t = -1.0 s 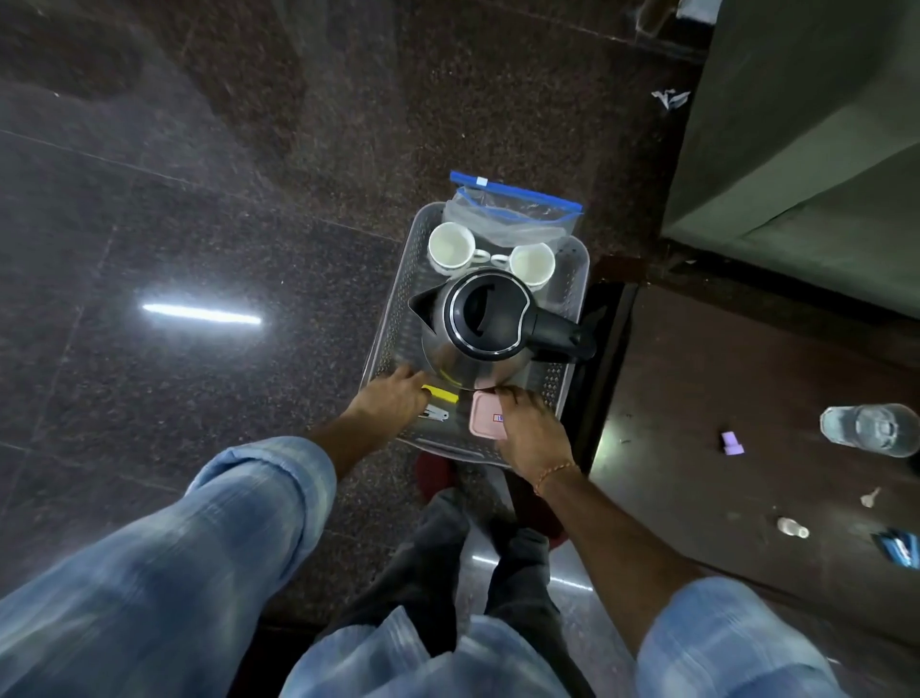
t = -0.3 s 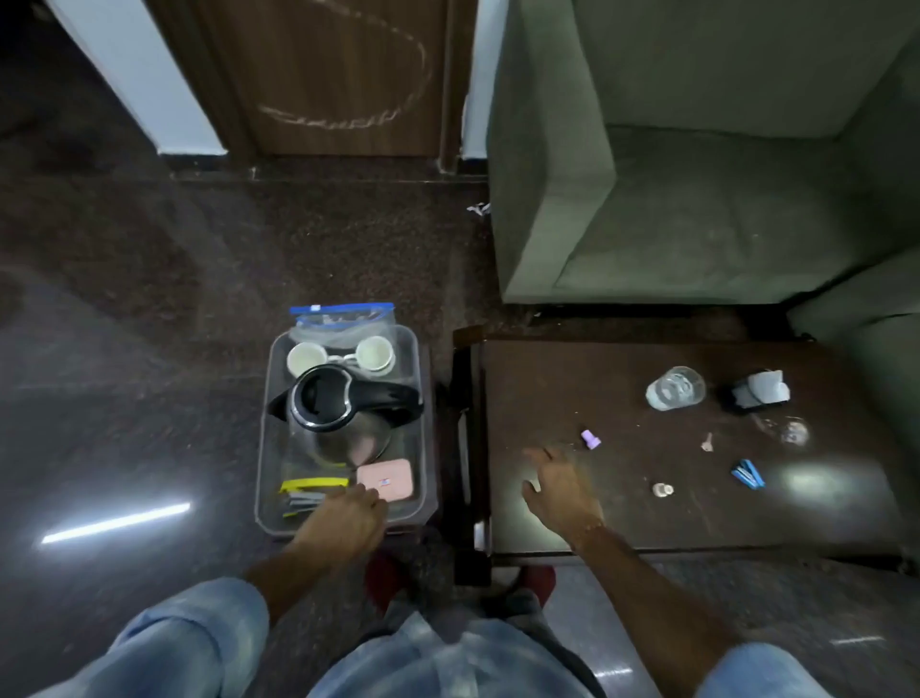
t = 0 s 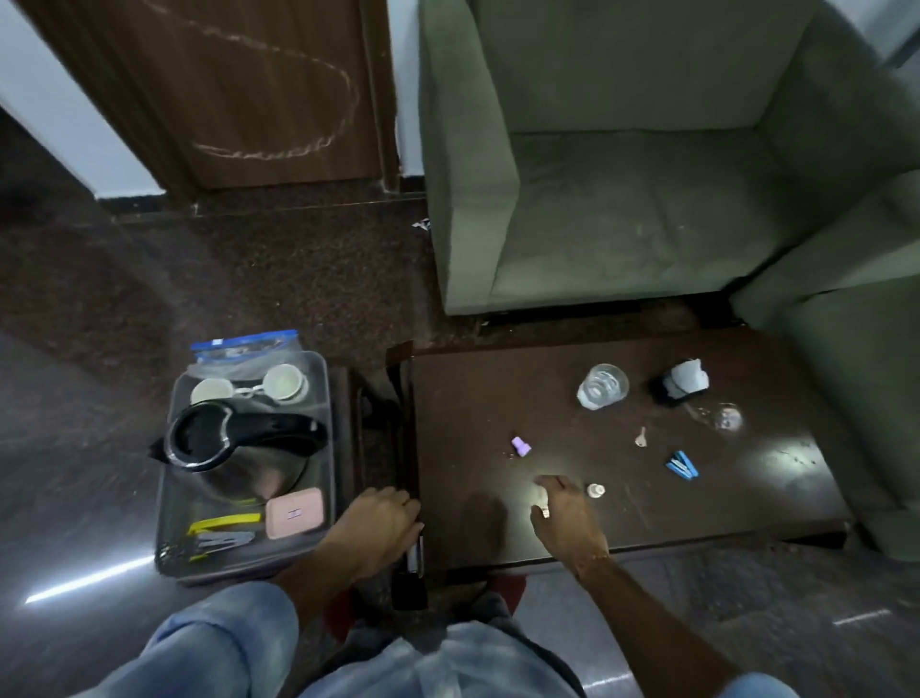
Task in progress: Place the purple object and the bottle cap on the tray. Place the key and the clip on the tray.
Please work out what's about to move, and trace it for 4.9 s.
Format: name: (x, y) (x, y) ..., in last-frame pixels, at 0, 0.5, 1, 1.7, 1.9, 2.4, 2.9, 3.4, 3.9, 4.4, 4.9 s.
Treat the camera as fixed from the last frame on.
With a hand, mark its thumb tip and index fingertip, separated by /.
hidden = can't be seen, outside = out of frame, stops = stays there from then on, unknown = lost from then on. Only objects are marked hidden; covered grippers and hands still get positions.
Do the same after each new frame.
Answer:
small purple object: (520, 446) (520, 446) (516, 439) (320, 523) (239, 535) (262, 527) (282, 520) hidden hidden hidden hidden
white bottle cap: (595, 491) (595, 491) (593, 490) (409, 474) (331, 487) hidden hidden hidden hidden hidden hidden
left hand: (412, 544)/(397, 538) (531, 477)/(531, 468) (518, 450)/(524, 442) (322, 529)/(318, 511) (234, 540)/(241, 529) (257, 522)/(271, 508) (265, 526)/(274, 495) (370, 464)/(400, 429) (594, 486)/(612, 466) (692, 459)/(674, 457) (654, 447)/(637, 442)
right hand: (538, 510)/(534, 480) (632, 497)/(633, 483) (593, 490)/(591, 484) (410, 484)/(403, 471) (327, 497)/(321, 484) (302, 503)/(296, 494) (297, 512)/(298, 491) (500, 497)/(509, 473) (687, 537)/(695, 519) (740, 488)/(741, 477) (687, 477)/(691, 468)

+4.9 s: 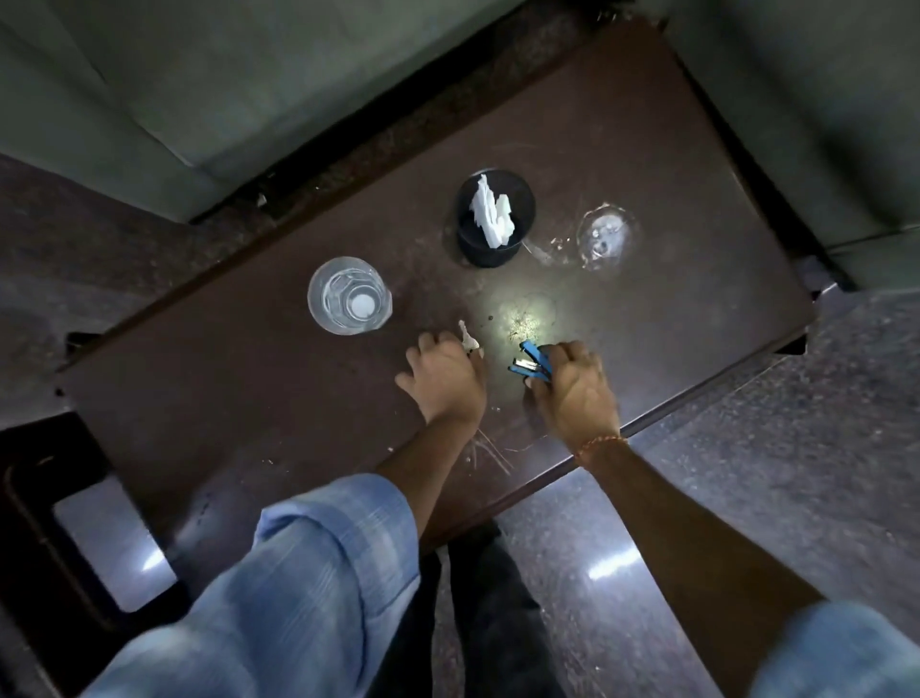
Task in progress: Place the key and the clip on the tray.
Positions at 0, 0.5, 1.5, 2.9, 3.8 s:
small silver key: (467, 338) (476, 326) (479, 365) hidden hidden
blue stapler-like clip: (530, 363) (532, 360) (531, 366) outside outside
left hand: (477, 352)/(453, 350) (487, 336)/(452, 347) (482, 377)/(478, 375) outside outside
right hand: (537, 380)/(545, 356) (538, 376)/(541, 350) (539, 381)/(542, 353) outside outside

